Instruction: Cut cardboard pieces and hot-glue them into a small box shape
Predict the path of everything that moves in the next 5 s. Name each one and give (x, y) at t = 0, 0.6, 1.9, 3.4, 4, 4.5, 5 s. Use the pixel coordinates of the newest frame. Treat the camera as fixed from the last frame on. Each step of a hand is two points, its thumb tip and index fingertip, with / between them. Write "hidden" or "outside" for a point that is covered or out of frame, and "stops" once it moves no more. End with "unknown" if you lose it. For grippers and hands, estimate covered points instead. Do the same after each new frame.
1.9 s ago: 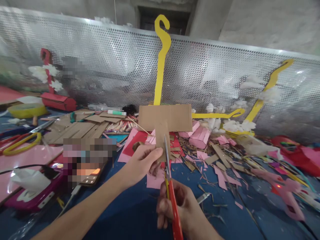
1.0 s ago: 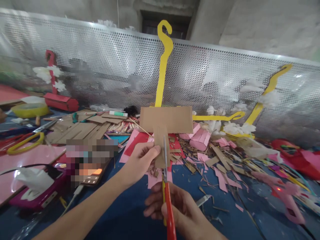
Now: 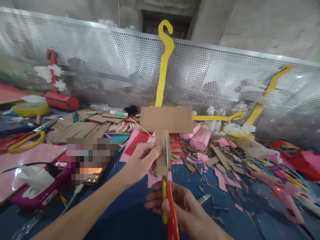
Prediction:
red and yellow scissors: (167, 179) (167, 177) (172, 181) (188, 156) (196, 163) stops
wide cardboard strip: (161, 153) (160, 155) (163, 166) (167, 153) (172, 163) (193, 153) (189, 155)
small cardboard box: (140, 147) (140, 147) (140, 147) (140, 147) (140, 147) (150, 158) (154, 154)
left hand: (162, 147)/(157, 161) (161, 143)/(155, 158) (164, 149)/(156, 164) (164, 148)/(160, 157) (172, 161)/(169, 166) (158, 169)/(151, 135) (157, 167)/(154, 137)
right hand: (164, 202)/(155, 189) (164, 207)/(155, 189) (167, 199)/(160, 194) (191, 165)/(192, 160) (178, 170)/(174, 174) (195, 156)/(193, 157) (191, 158)/(190, 161)

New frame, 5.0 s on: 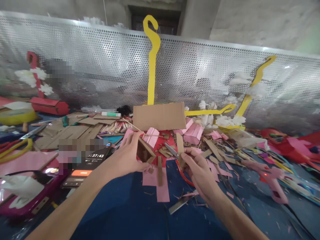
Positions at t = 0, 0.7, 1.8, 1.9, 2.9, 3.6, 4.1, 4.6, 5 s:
wide cardboard strip: (181, 150) (173, 159) (172, 160) (171, 161) (170, 162) (169, 164) (170, 167) (171, 166) (180, 159)
small cardboard box: (146, 151) (163, 151) (162, 158) (161, 159) (163, 161) (163, 164) (164, 164) (165, 164) (164, 159)
left hand: (150, 165)/(146, 135) (171, 171)/(156, 129) (160, 148)/(158, 135) (161, 151)/(159, 135) (167, 162)/(164, 138) (167, 160)/(169, 145) (166, 159)/(164, 141) (168, 162)/(169, 144) (164, 154)/(163, 140)
right hand: (181, 153)/(182, 156) (175, 162)/(174, 165) (175, 162)/(178, 175) (174, 163)/(178, 177) (171, 164)/(178, 176) (171, 165)/(176, 178) (172, 165)/(179, 180) (172, 163)/(178, 178) (188, 156)/(179, 157)

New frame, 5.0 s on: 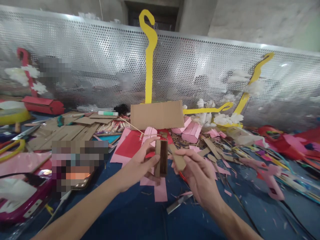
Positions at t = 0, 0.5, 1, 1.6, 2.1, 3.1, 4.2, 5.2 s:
wide cardboard strip: (178, 158) (168, 165) (177, 164) (174, 165) (169, 168) stops
small cardboard box: (161, 159) (161, 161) (161, 160) (162, 161) (161, 164) stops
left hand: (161, 154)/(160, 139) (163, 156)/(163, 141) (162, 155)/(162, 140) (163, 154)/(162, 140) (164, 159)/(165, 142) (165, 160)/(166, 145) stops
right hand: (186, 156)/(176, 157) (169, 163)/(170, 165) (177, 157)/(183, 164) (171, 164)/(176, 162) (169, 161)/(168, 167) (171, 162)/(169, 160) (172, 160)/(175, 157) (172, 160)/(175, 157)

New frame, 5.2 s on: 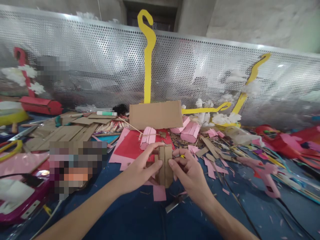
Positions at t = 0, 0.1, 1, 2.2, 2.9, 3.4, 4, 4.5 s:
wide cardboard strip: (169, 167) (169, 167) (169, 167) (177, 152) (177, 148) (171, 150) (178, 147) (178, 147)
small cardboard box: (161, 165) (161, 165) (160, 165) (151, 164) (149, 163) (148, 154) (150, 153) (148, 155)
narrow cardboard strip: hidden hidden hidden hidden (157, 177) (157, 177) (161, 176) (170, 144)
left hand: (164, 160)/(165, 145) (163, 160)/(165, 145) (161, 151)/(162, 145) (153, 150)/(153, 138) (149, 148)/(155, 150) (142, 142)/(146, 139) (147, 150)/(150, 138) (144, 143)/(146, 134)
right hand: (171, 159)/(174, 157) (171, 159)/(173, 157) (173, 157)/(171, 159) (179, 152)/(180, 156) (183, 149)/(184, 160) (180, 153)/(176, 146) (159, 175)/(158, 174) (173, 154)/(172, 157)

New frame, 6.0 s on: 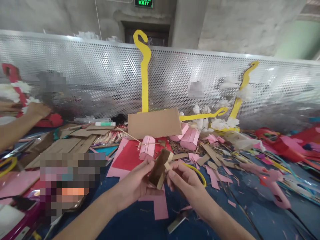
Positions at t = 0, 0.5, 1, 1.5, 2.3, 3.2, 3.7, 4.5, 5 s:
small cardboard box: (159, 168) (151, 164) (155, 164) (160, 174) (162, 182) (161, 181) (161, 183) (161, 180) (159, 178)
narrow cardboard strip: (168, 167) (166, 173) (165, 176) (170, 184) (170, 184) (169, 183) (170, 185) (171, 182) (173, 180)
left hand: (155, 161)/(160, 168) (150, 157)/(155, 159) (150, 158)/(157, 160) (164, 172)/(165, 157) (166, 179)/(167, 162) (166, 178)/(166, 164) (166, 178)/(166, 162) (164, 173)/(166, 162) (162, 165)/(163, 160)
right hand: (170, 169)/(168, 176) (169, 174)/(166, 184) (165, 175)/(165, 185) (171, 170)/(169, 176) (170, 171)/(172, 180) (168, 171)/(173, 180) (167, 172)/(172, 180) (172, 168)/(170, 174) (175, 166)/(169, 162)

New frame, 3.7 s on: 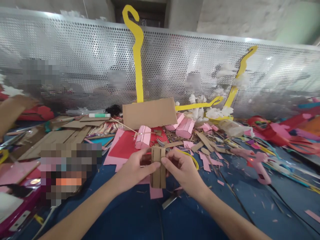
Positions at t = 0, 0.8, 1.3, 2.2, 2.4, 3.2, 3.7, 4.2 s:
small cardboard box: (156, 167) (156, 165) (154, 163) (153, 160) (152, 160) (153, 165) stops
narrow cardboard strip: (163, 168) (164, 166) (167, 164) (168, 163) (165, 161) (161, 166) stops
left hand: (160, 163)/(161, 149) (159, 158)/(160, 149) (156, 151)/(158, 147) (153, 146)/(154, 145) (154, 147)/(154, 144) (156, 152)/(158, 147) (156, 153)/(158, 148) (158, 158)/(159, 148)
right hand: (161, 157)/(166, 164) (166, 153)/(164, 159) (169, 151)/(164, 149) (171, 150)/(163, 148) (169, 151)/(162, 147) (161, 159)/(160, 165) (160, 159)/(160, 164) (161, 160)/(162, 167)

